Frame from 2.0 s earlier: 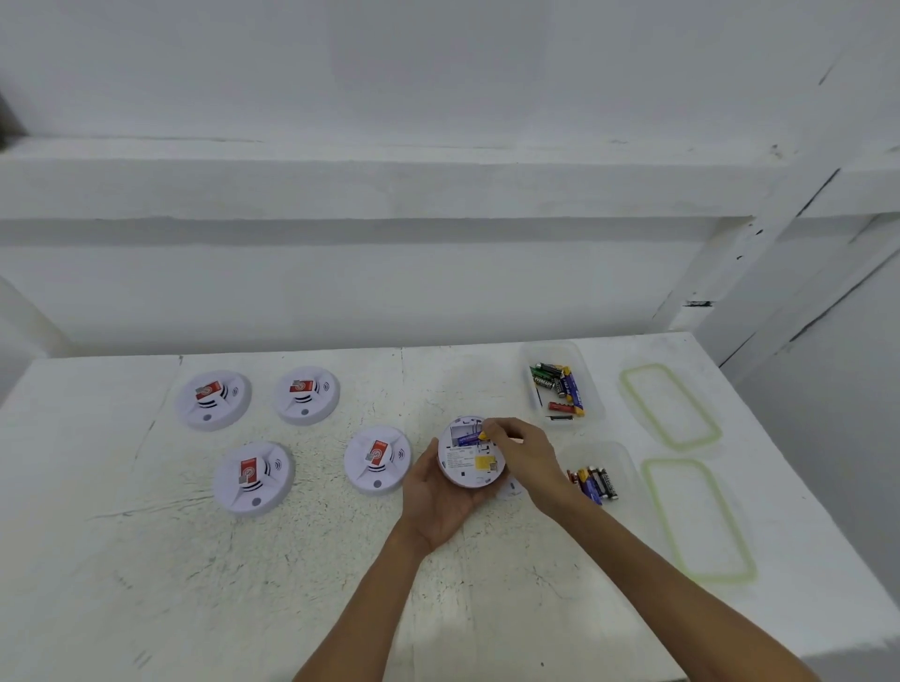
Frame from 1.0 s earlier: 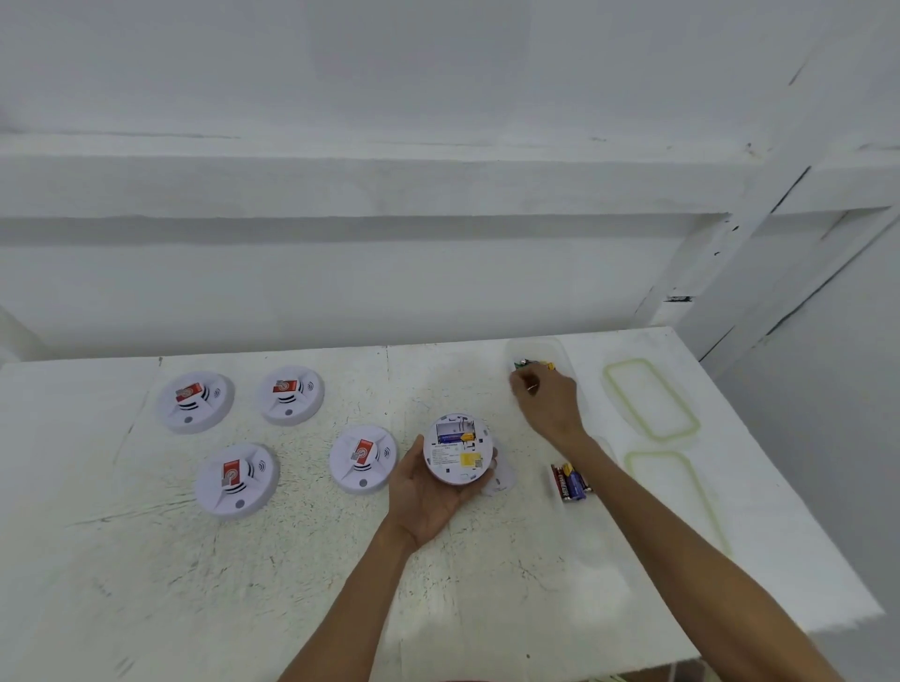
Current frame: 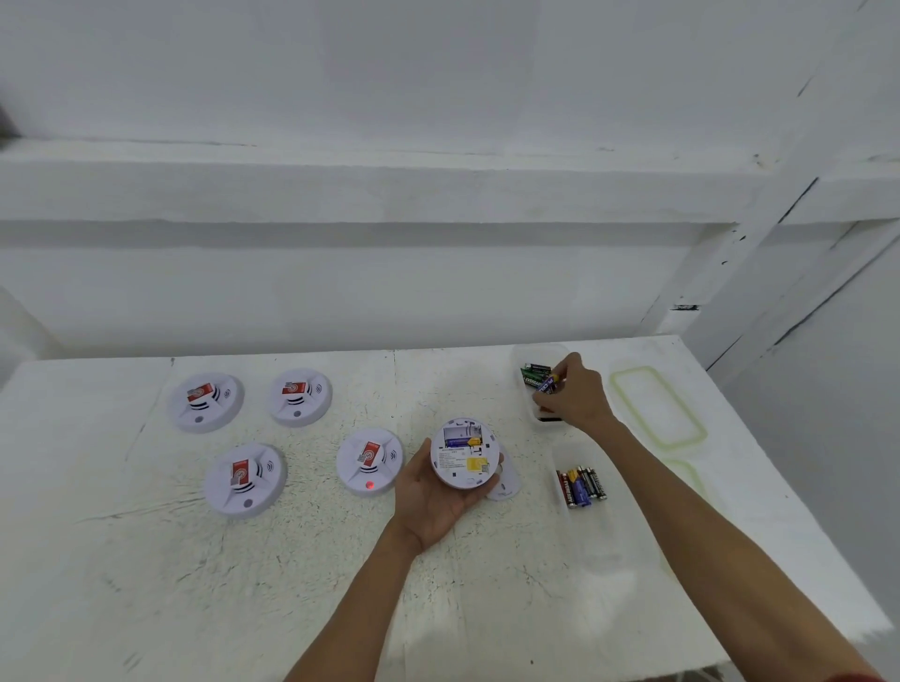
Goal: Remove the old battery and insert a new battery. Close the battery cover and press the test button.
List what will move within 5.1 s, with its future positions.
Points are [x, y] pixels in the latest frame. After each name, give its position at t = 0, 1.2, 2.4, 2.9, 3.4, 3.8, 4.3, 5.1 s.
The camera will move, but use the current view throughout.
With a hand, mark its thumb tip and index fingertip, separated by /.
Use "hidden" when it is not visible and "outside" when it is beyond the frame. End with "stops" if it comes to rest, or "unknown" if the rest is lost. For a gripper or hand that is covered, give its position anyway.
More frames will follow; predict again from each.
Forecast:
round white smoke alarm: [465, 453] [465, 456] [455, 449] [447, 446] [439, 444] [446, 446] [456, 453] [457, 448]
white round battery cover: [505, 481] [505, 481] [505, 481] [499, 456] [494, 435] [480, 416] [460, 441] [473, 444]
blue and yellow battery: [460, 443] hidden [453, 439] [444, 436] [435, 434] [443, 436] hidden hidden
blue and yellow battery: [548, 384] [469, 430] [456, 429] [446, 426] [436, 424] [445, 427] hidden hidden
left hand: [451, 443]/[484, 444] [435, 444]/[476, 440] [424, 438]/[466, 436] unknown
right hand: [537, 399]/[559, 380] [448, 434]/[445, 427] [504, 415]/[483, 404] unknown

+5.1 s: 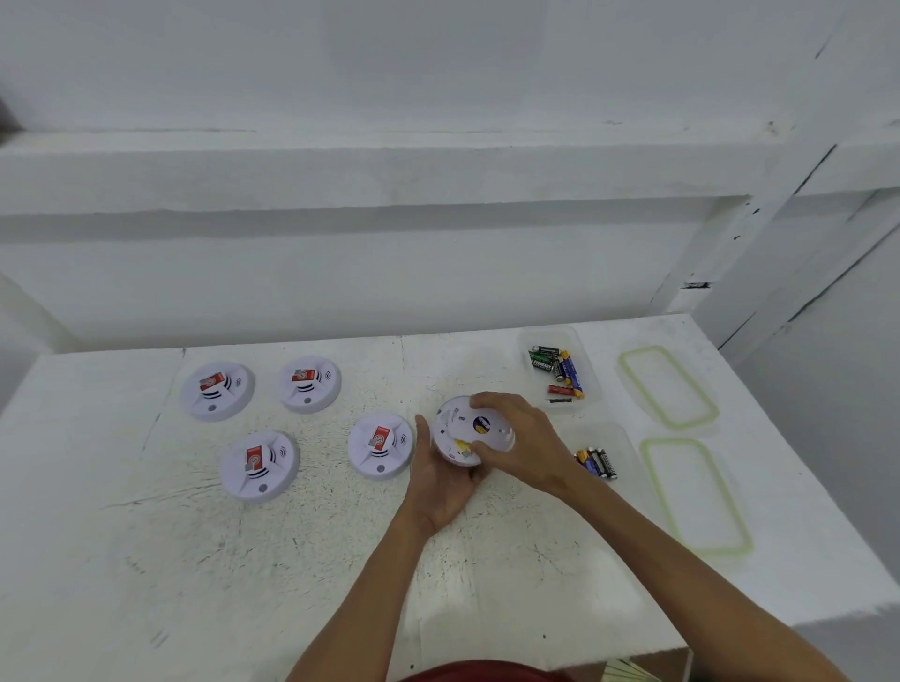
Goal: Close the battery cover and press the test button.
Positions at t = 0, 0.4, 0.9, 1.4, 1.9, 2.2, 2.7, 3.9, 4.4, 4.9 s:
round white smoke alarm: [467, 430] [465, 419] [467, 430] [472, 435] [476, 436] [478, 437] [479, 438] [488, 434] [477, 442] [474, 439]
left hand: [425, 417]/[470, 418] [434, 419]/[468, 416] [431, 417]/[475, 417] [470, 421]/[479, 419] [469, 428]/[479, 418] [468, 430]/[478, 419] [467, 432]/[476, 416] [468, 427]/[466, 408] [440, 430]/[475, 428] [446, 427]/[469, 422]
right hand: [475, 445]/[475, 403] [468, 435]/[482, 399] [462, 444]/[462, 396] [467, 453]/[472, 394] [476, 473]/[486, 406] [479, 473]/[492, 414] [477, 475]/[497, 415] [472, 462]/[513, 424] [460, 454]/[479, 417] [461, 459]/[480, 417]

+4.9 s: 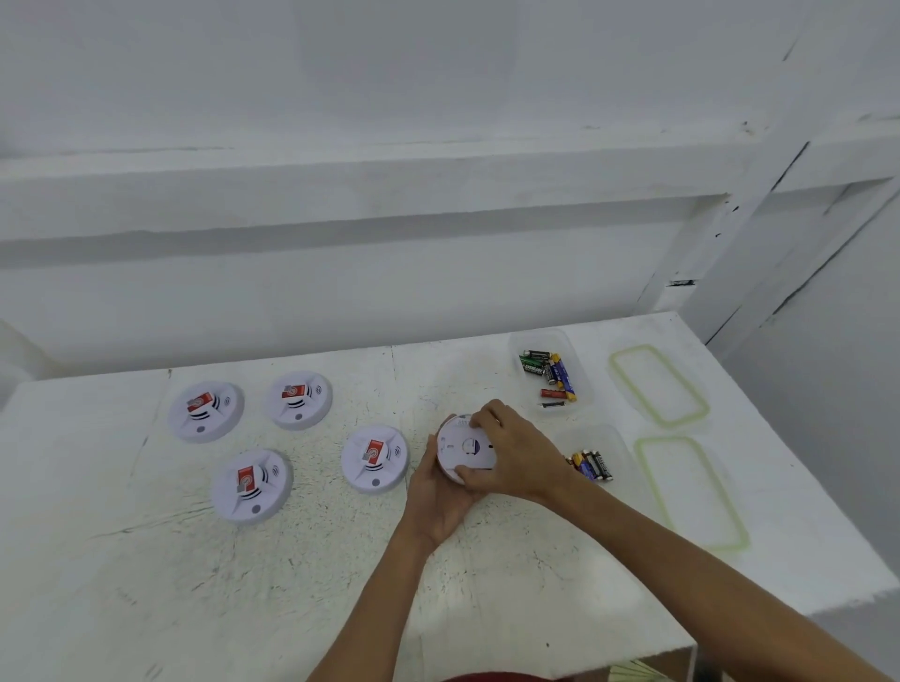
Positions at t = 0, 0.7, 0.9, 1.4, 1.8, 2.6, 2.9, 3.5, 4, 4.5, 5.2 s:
round white smoke alarm: [468, 449] [464, 453] [464, 453] [467, 454] [473, 443] [481, 426] [464, 417] [471, 421] stops
left hand: [440, 438]/[463, 431] [432, 436]/[461, 427] [443, 430]/[465, 426] [441, 427]/[464, 424] [452, 433]/[468, 431] [464, 444]/[463, 431] [469, 437]/[440, 398] [474, 443]/[447, 399] [470, 429]/[448, 402] [476, 448]/[447, 403] [483, 448]/[450, 402]
right hand: [456, 470]/[473, 426] [453, 475]/[464, 430] [451, 476]/[460, 427] [463, 440]/[479, 398] [455, 456]/[469, 410] [504, 403]/[500, 395] [486, 409]/[480, 401] [491, 416]/[482, 407] stops

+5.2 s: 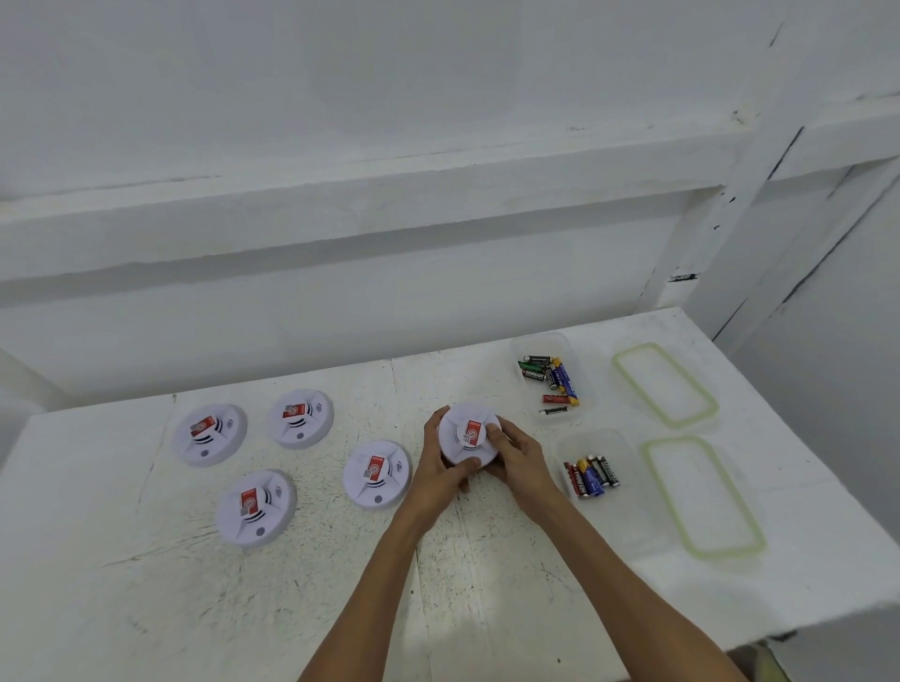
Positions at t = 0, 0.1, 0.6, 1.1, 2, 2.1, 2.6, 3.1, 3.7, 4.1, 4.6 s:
left hand: [484, 459]/[449, 413] [484, 459]/[450, 415] [474, 462]/[448, 415] [476, 459]/[449, 414] [461, 435]/[449, 413] [452, 432]/[450, 414] stops

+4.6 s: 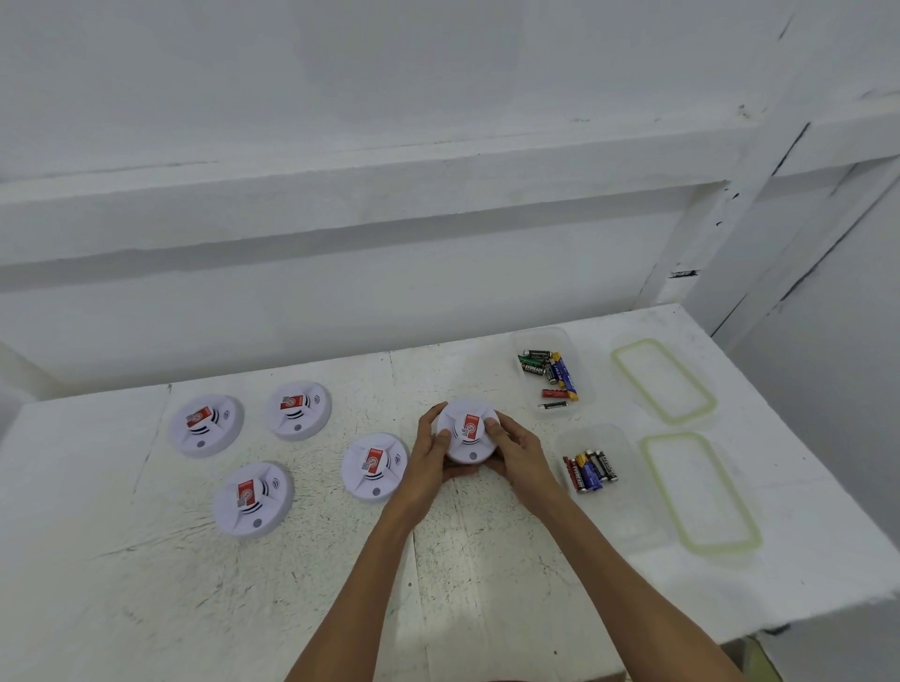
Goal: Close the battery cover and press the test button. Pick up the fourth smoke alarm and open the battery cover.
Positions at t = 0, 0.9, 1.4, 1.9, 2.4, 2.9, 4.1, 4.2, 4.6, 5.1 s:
round white smoke alarm: [468, 430] [435, 391] [382, 394] stops
round white smoke alarm: [253, 499] [253, 499] [253, 499] [253, 499] [256, 496] [254, 481] [457, 427] [460, 430] [469, 433] [467, 437]
left hand: [450, 427]/[447, 407] [415, 394]/[412, 375] [355, 415]/[369, 406] [326, 409]/[332, 388] [219, 490]/[217, 469] [221, 501]/[229, 475] [438, 394]/[469, 411] [434, 395]/[468, 410] [453, 420]/[466, 418] [438, 422]/[465, 418]
right hand: [488, 423]/[479, 411] [448, 377]/[453, 390] [406, 411]/[403, 400] [391, 398]/[383, 381] [271, 512]/[269, 448] [264, 516]/[265, 448] [466, 439]/[468, 406] [463, 445]/[473, 408] [464, 434]/[490, 415] [450, 445]/[483, 421]

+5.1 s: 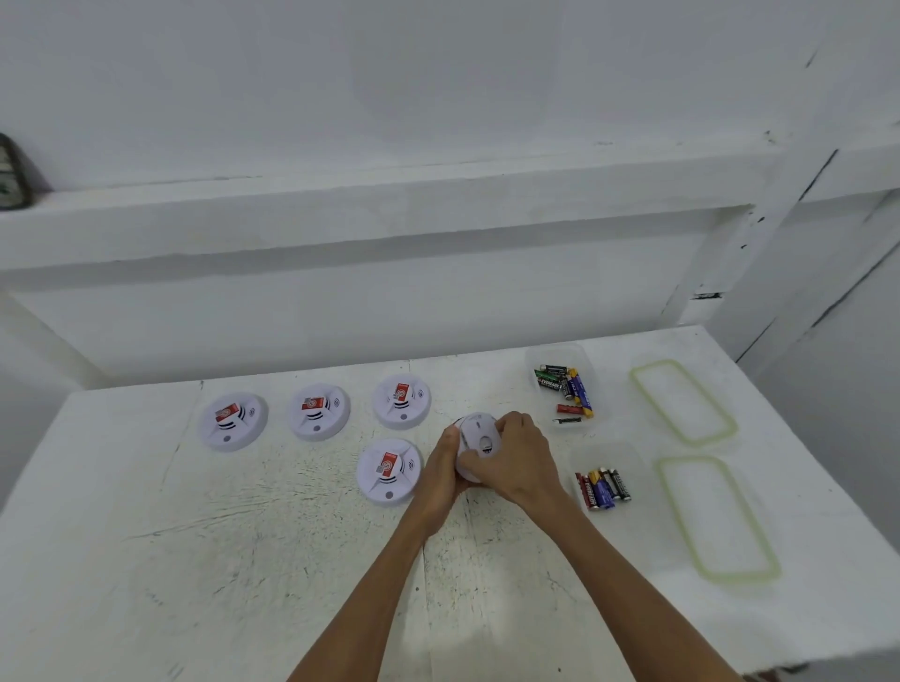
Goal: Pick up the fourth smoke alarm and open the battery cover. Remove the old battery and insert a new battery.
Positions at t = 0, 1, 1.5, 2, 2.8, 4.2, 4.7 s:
round white smoke alarm: [480, 447] [464, 439] [459, 440] [459, 440] [468, 438] [507, 444] [509, 441]
white round battery cover: [484, 443] [512, 449] [527, 453] [527, 453] [527, 453] [527, 453] hidden
black AA battery: hidden [475, 452] [483, 457] [478, 452] [481, 451] [599, 476] hidden
left hand: [452, 430]/[478, 428] [454, 442]/[454, 423] [453, 440]/[451, 421] [450, 442]/[448, 419] [460, 440]/[451, 421] [494, 442]/[497, 426] [496, 439]/[499, 421]
right hand: [462, 453]/[496, 432] [485, 447]/[490, 435] [466, 460]/[488, 445] [461, 457]/[487, 445] [486, 441]/[498, 423] [582, 475]/[585, 474] [540, 449]/[549, 440]

